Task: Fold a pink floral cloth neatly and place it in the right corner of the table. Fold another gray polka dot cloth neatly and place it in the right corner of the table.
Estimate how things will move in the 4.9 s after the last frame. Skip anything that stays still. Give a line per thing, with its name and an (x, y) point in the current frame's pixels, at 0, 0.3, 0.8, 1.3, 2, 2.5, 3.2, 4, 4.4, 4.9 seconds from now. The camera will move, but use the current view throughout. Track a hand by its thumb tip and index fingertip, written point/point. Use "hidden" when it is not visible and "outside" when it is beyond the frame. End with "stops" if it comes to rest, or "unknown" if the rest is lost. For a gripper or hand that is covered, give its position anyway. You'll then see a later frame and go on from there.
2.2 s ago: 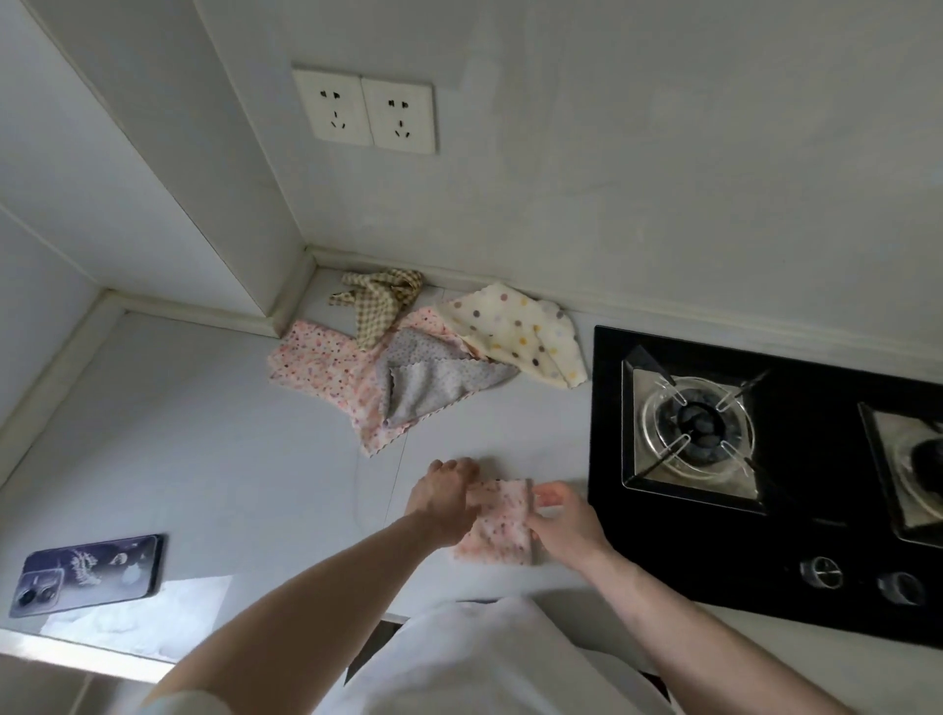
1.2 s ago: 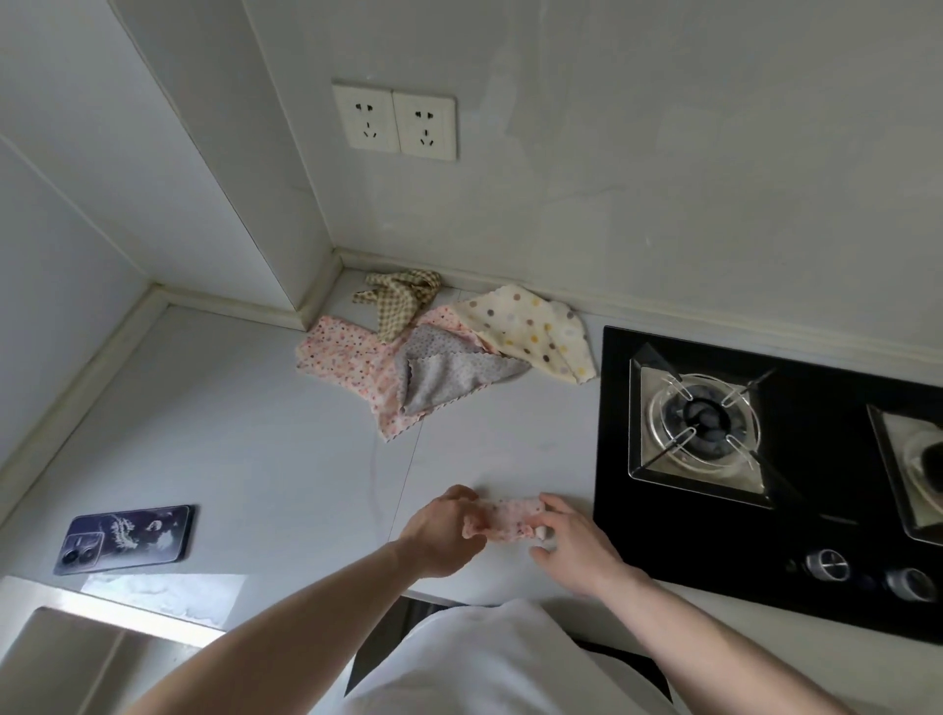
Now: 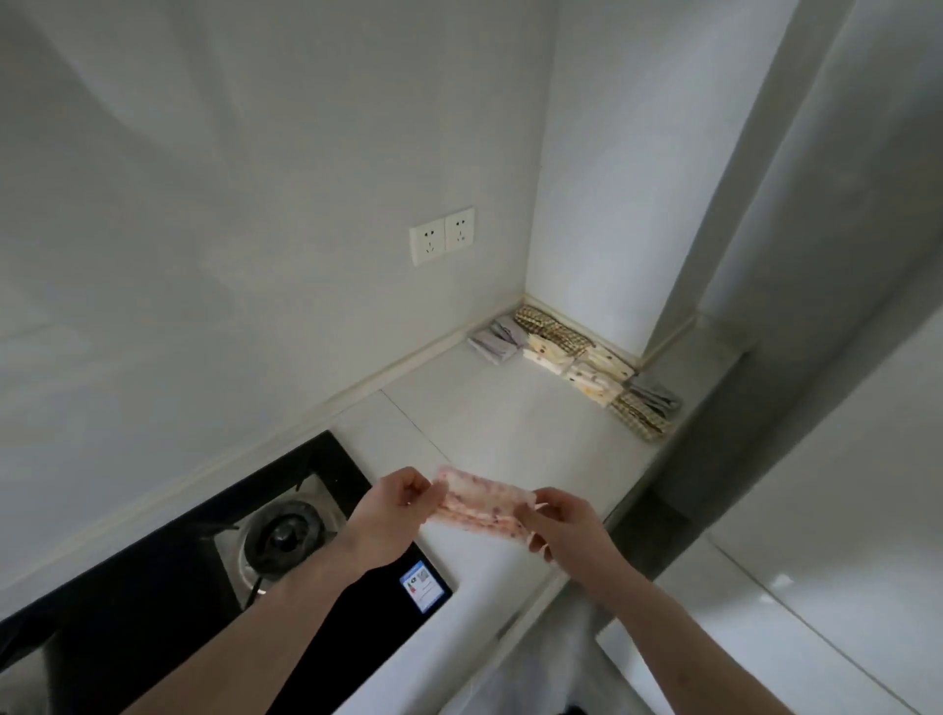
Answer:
pink floral cloth: (480, 503) (501, 430) (539, 389) (534, 366) (537, 366) (537, 366) hidden hidden hidden hidden
left hand: (448, 482)/(435, 507) (452, 445)/(450, 452) (465, 445)/(464, 446) (458, 440)/(457, 440) (463, 479)/(459, 477) outside/(305, 711) outside outside outside outside
right hand: (521, 510)/(521, 517) (529, 437)/(528, 439) (551, 414)/(553, 410) (546, 388)/(546, 387) (520, 428)/(534, 415) (356, 611)/(338, 579) outside outside outside outside

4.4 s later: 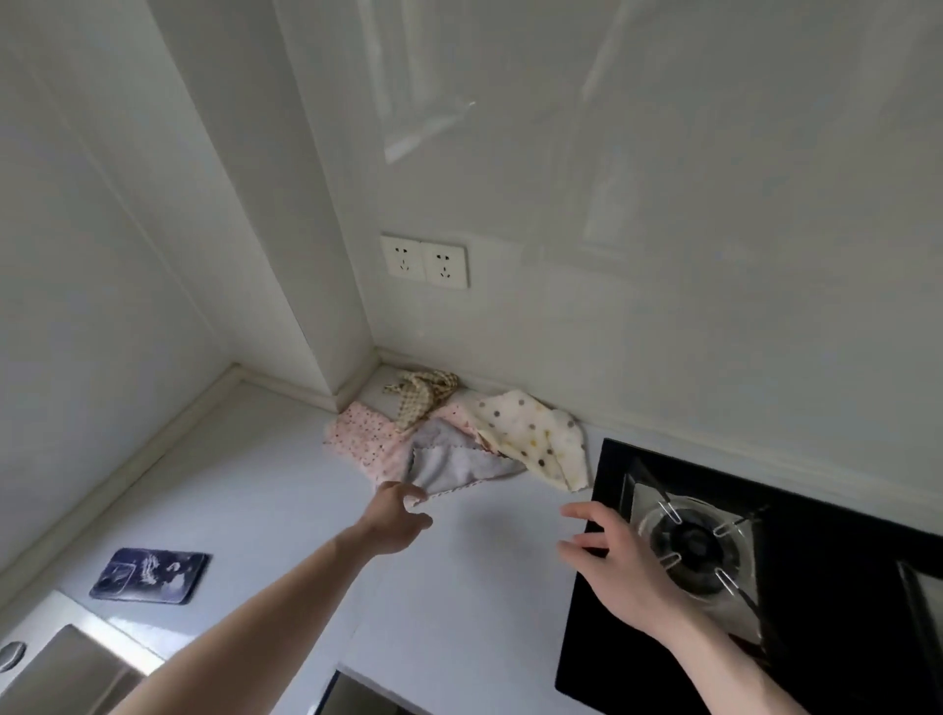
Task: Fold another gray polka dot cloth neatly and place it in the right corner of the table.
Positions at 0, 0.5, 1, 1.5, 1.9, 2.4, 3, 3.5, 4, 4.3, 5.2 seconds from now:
gray polka dot cloth: (449, 458) (446, 458) (439, 453) (427, 517) (422, 537) (460, 544) (421, 552) (425, 577) (462, 583) (457, 587) (467, 604)
left hand: (425, 520)/(424, 499) (420, 520)/(428, 498) (425, 422)/(428, 424) (407, 464)/(425, 466) (410, 480)/(437, 478) (427, 475)/(420, 484) (446, 502)/(426, 499) (446, 524)/(423, 524) (408, 546)/(398, 551) (409, 529)/(398, 537) (407, 591)/(413, 597)
right hand: (559, 539)/(559, 507) (555, 557)/(563, 528) (520, 532)/(530, 503) (433, 508)/(463, 454) (434, 517)/(437, 510) (453, 533)/(459, 513) (463, 555)/(480, 554) (455, 569)/(459, 579) (494, 588)/(519, 604) (515, 572)/(527, 586) (523, 647)/(515, 647)

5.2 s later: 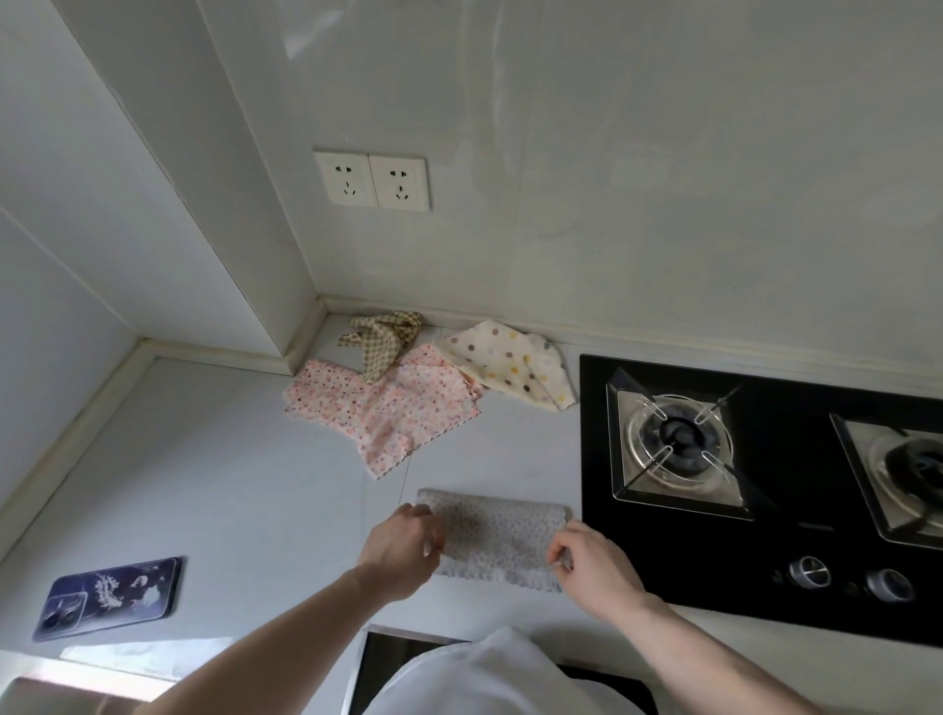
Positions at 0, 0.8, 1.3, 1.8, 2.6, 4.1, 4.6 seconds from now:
gray polka dot cloth: (492, 538) (489, 548) (497, 573) (535, 565) (512, 564) (517, 580) (517, 580)
left hand: (431, 542)/(439, 546) (448, 598)/(480, 557) (459, 623)/(488, 583) (450, 608)/(478, 568) (451, 587)/(470, 553) (487, 590)/(497, 583) (495, 589)/(489, 545)
right hand: (557, 562)/(550, 564) (539, 553)/(568, 528) (555, 551)/(559, 554) (588, 528)/(598, 526) (537, 542)/(532, 529) (549, 594)/(541, 590) (540, 607)/(536, 592)

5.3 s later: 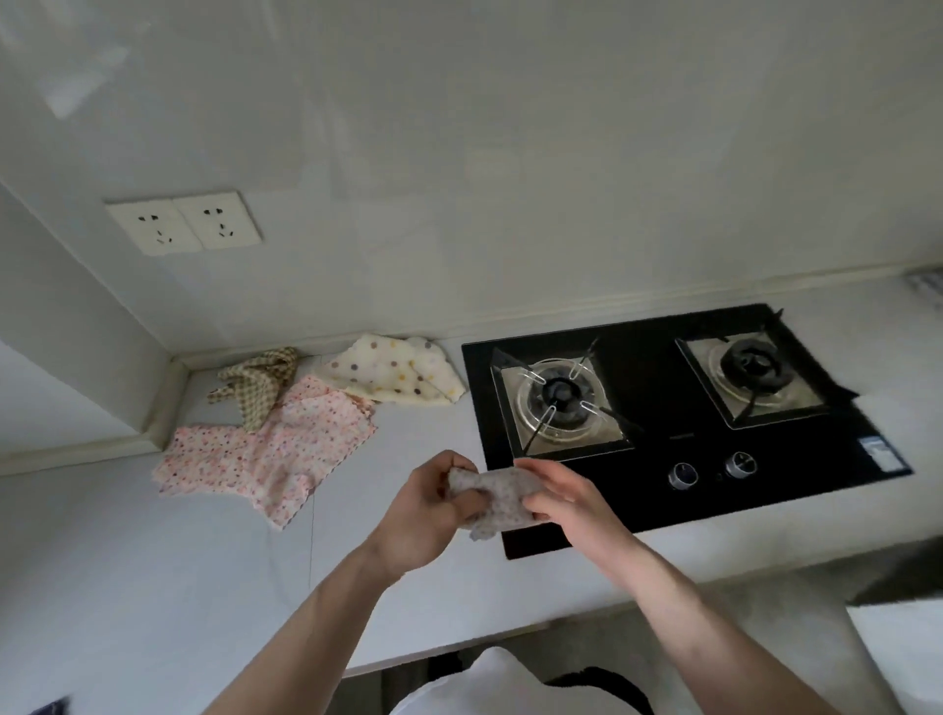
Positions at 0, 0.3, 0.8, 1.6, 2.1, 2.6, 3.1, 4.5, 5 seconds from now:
gray polka dot cloth: (500, 498) (614, 478) outside outside outside outside outside outside outside
left hand: (484, 498)/(473, 490) (597, 465)/(586, 448) outside/(938, 518) outside outside outside outside outside outside
right hand: (519, 496)/(513, 465) (646, 487)/(641, 470) outside outside outside outside outside outside outside

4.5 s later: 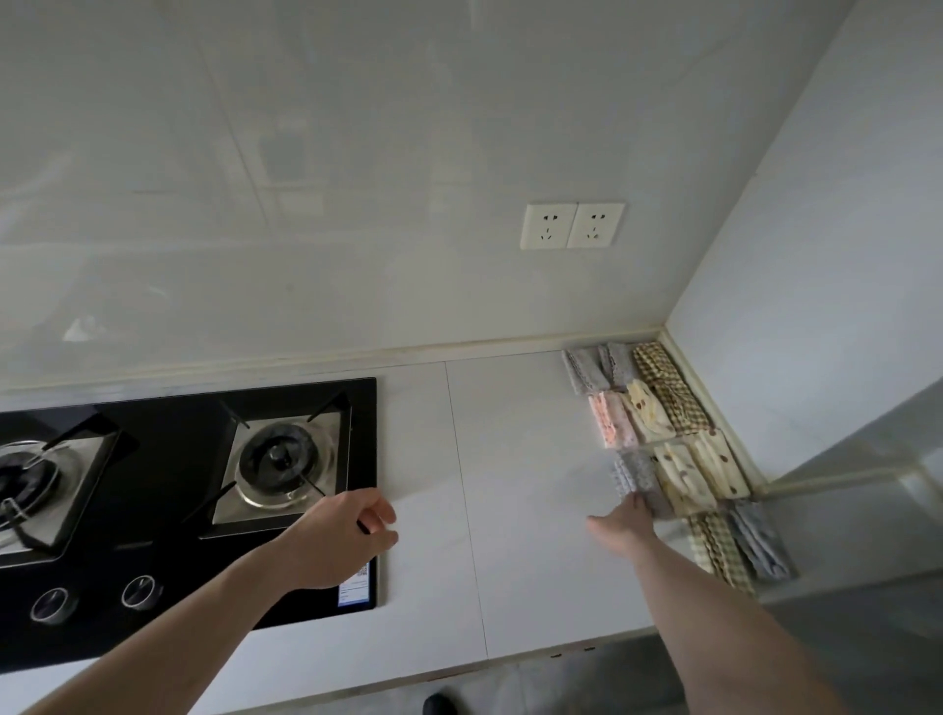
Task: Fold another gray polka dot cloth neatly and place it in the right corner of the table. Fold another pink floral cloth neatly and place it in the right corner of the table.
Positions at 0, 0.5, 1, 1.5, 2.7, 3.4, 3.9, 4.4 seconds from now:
left hand: (394, 533)/(392, 525) (378, 531)/(381, 522) (98, 657)/(109, 637) outside outside outside outside outside
right hand: (588, 516)/(640, 492) (591, 501)/(627, 474) (244, 563)/(269, 498) outside outside outside outside outside

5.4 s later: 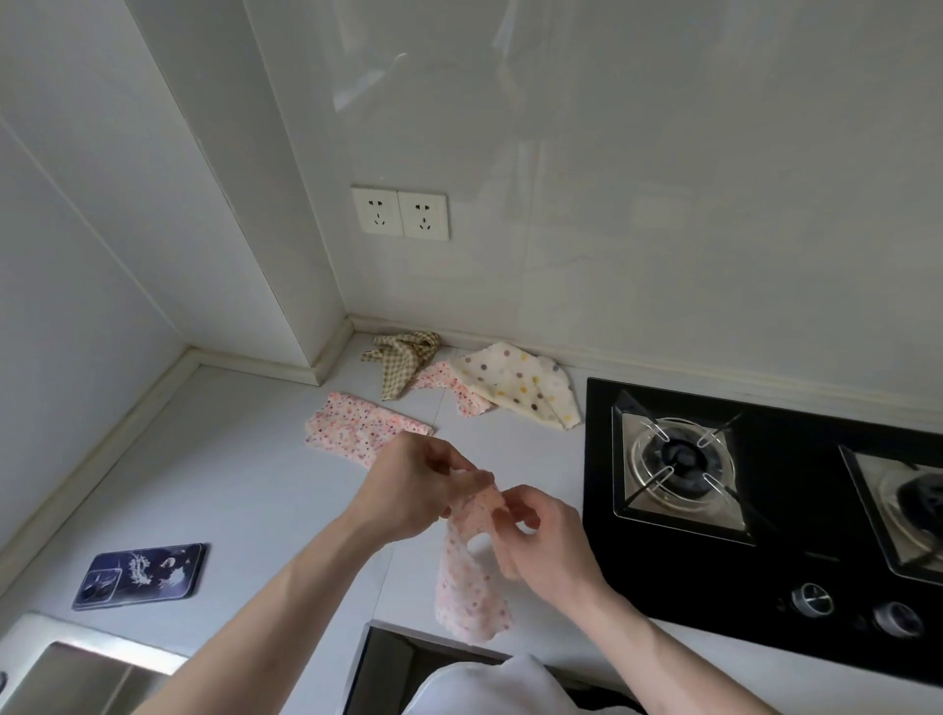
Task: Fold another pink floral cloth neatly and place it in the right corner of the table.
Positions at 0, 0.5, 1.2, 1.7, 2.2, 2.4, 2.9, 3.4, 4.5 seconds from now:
pink floral cloth: (470, 563) (502, 550) (499, 554) (500, 559) (503, 560) (505, 561) (520, 563) (488, 570) (482, 571)
left hand: (488, 472)/(474, 488) (422, 507)/(424, 521) (436, 509)/(446, 507) (429, 578)/(440, 584) (477, 610)/(503, 559) (473, 617)/(498, 560) (498, 603)/(520, 570) (419, 594)/(442, 571) (455, 602)/(475, 571)
right hand: (493, 510)/(492, 514) (563, 522)/(561, 528) (560, 529)/(554, 528) (549, 595)/(541, 592) (556, 566)/(562, 541) (561, 562)/(564, 560) (554, 539)/(567, 526) (510, 541)/(511, 542) (505, 550)/(522, 517)

